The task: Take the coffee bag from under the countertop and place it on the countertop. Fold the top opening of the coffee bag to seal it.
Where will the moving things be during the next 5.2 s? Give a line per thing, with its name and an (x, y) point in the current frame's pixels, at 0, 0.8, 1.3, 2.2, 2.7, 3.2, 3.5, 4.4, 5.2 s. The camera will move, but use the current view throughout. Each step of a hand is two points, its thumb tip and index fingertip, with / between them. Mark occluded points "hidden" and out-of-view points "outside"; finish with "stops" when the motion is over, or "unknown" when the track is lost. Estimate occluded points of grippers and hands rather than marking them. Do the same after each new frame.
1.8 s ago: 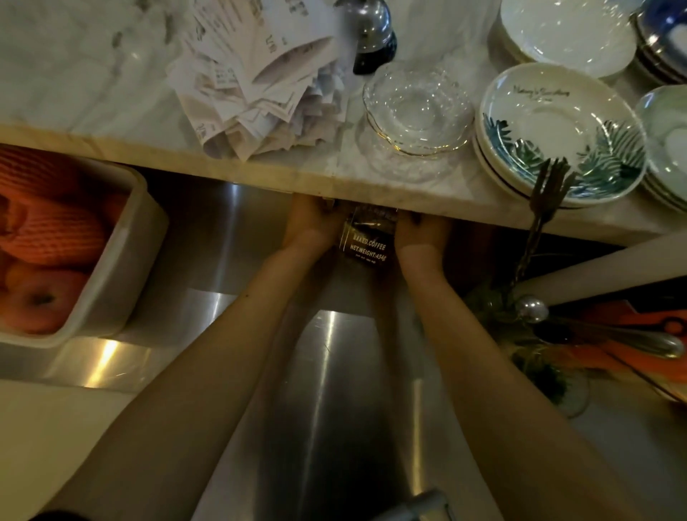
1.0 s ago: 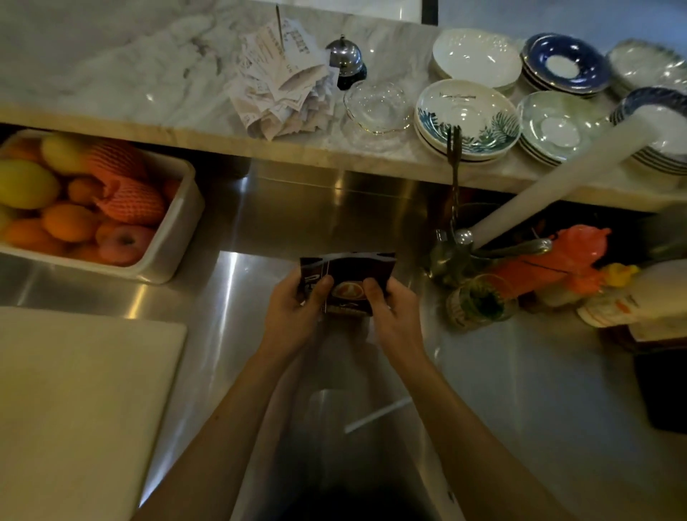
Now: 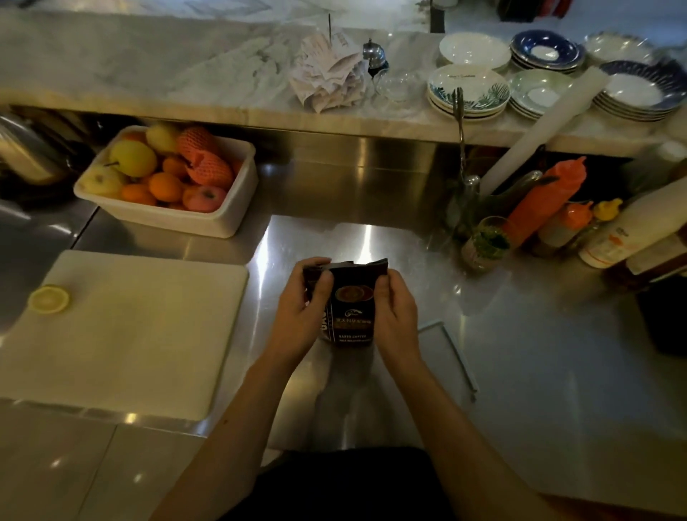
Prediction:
black coffee bag: (349, 303) (330, 330) (326, 331) (324, 316) (326, 314) (328, 318) (328, 316) (344, 316) (349, 301)
left hand: (323, 272)/(329, 265) (333, 311)/(326, 280) (319, 296)/(324, 301) (308, 282)/(318, 276) (310, 286)/(314, 268) (334, 283)/(335, 271) (322, 276)/(322, 274) (336, 257)/(330, 274) (329, 238)/(338, 257)
right hand: (379, 277)/(364, 274) (349, 290)/(350, 275) (339, 296)/(338, 288) (341, 297)/(341, 283) (365, 284)/(362, 276) (354, 277)/(351, 271) (356, 274)/(362, 270) (364, 258)/(364, 276) (369, 242)/(371, 256)

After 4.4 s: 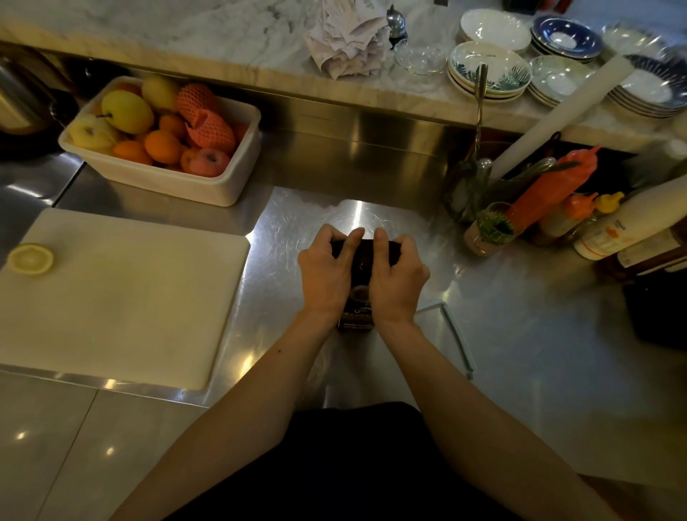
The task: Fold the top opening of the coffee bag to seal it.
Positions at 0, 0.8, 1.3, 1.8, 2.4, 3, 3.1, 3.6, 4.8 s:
black coffee bag: (361, 288) (365, 274) (366, 273) (367, 275) (371, 271) (362, 270) (362, 269) (359, 286) (358, 286)
left hand: (356, 228)/(349, 245) (349, 209)/(355, 228) (362, 217)/(357, 226) (353, 213)/(356, 240) (349, 221)/(367, 229) (349, 242)/(357, 225) (347, 253)/(355, 231) (333, 253)/(347, 245) (350, 254)/(344, 245)
right hand: (385, 230)/(383, 249) (390, 214)/(390, 229) (403, 218)/(397, 230) (416, 224)/(403, 236) (408, 223)/(398, 240) (392, 251)/(387, 240) (391, 251)/(388, 239) (398, 267)/(390, 255) (377, 247)/(372, 244)

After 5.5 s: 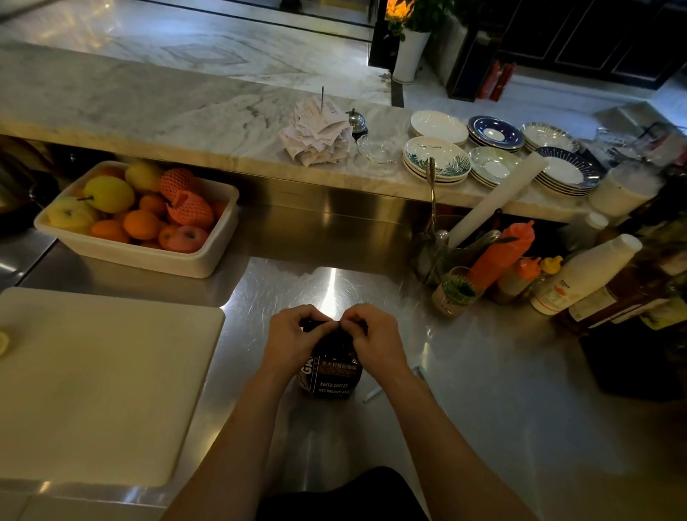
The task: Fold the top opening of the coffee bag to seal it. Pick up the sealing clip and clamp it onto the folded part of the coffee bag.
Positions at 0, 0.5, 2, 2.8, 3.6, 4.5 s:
light blue sealing clip: (415, 373) (415, 373) (415, 373) (415, 373) (413, 379) (343, 336)
left hand: (335, 323)/(334, 323) (332, 324)/(323, 328) (320, 348)/(323, 336) (318, 341)/(320, 329) (314, 337)/(317, 326) (319, 348)/(320, 337)
right hand: (346, 321)/(340, 323) (348, 323)/(351, 326) (352, 350)/(354, 340) (439, 383)/(431, 374) (432, 393)/(433, 391) (376, 347)/(377, 339)

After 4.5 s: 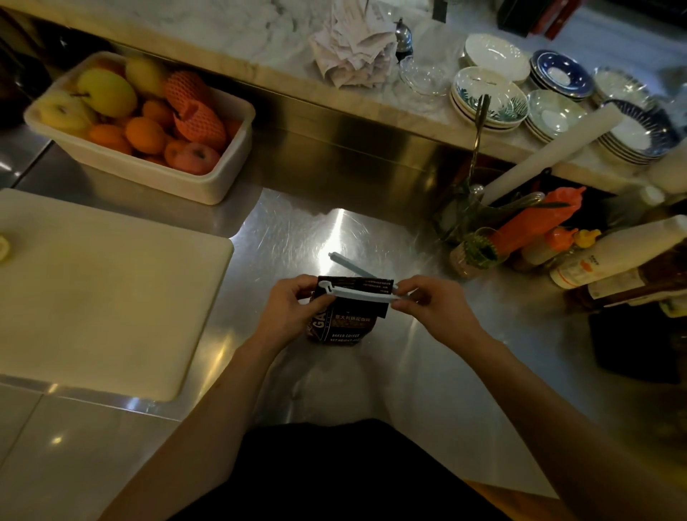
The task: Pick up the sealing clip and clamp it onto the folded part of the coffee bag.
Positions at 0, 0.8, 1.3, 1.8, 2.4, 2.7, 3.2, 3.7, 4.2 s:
light blue sealing clip: (363, 288) (347, 292) (344, 286) (340, 288) (344, 285) (345, 287) (345, 290) (342, 287) (346, 295)
left hand: (332, 295)/(335, 283) (331, 298)/(326, 282) (334, 293)/(323, 280) (333, 293)/(321, 286) (322, 285)/(323, 280) (325, 285)/(321, 287) (334, 293)/(335, 278) (341, 290)/(337, 282) (324, 297)/(320, 295)
right hand: (392, 302)/(394, 294) (379, 302)/(387, 280) (373, 297)/(378, 278) (373, 295)/(376, 276) (375, 294)/(378, 277) (376, 296)/(380, 279) (373, 293)/(373, 278) (354, 286)/(351, 281) (375, 298)/(372, 291)

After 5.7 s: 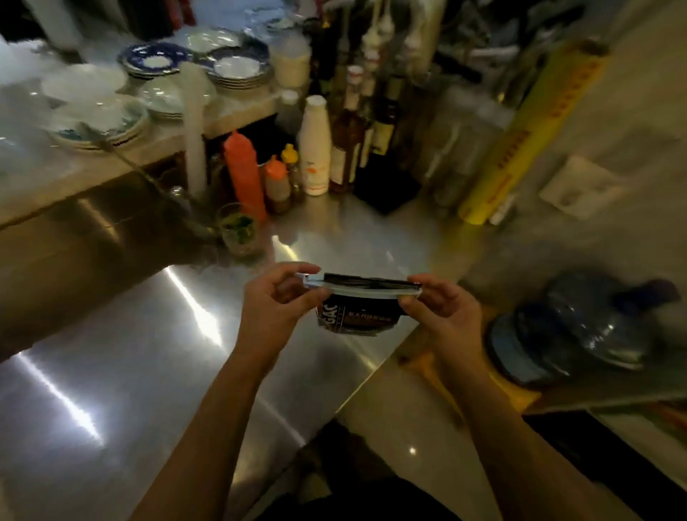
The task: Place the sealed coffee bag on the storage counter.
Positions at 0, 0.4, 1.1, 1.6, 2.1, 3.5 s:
black coffee bag: (360, 307) (666, 487) outside hidden hidden hidden
light blue sealing clip: (362, 289) outside outside hidden hidden hidden
left hand: (322, 293)/(320, 271) (631, 421)/(634, 399) outside unknown
right hand: (401, 301)/(406, 282) outside unknown

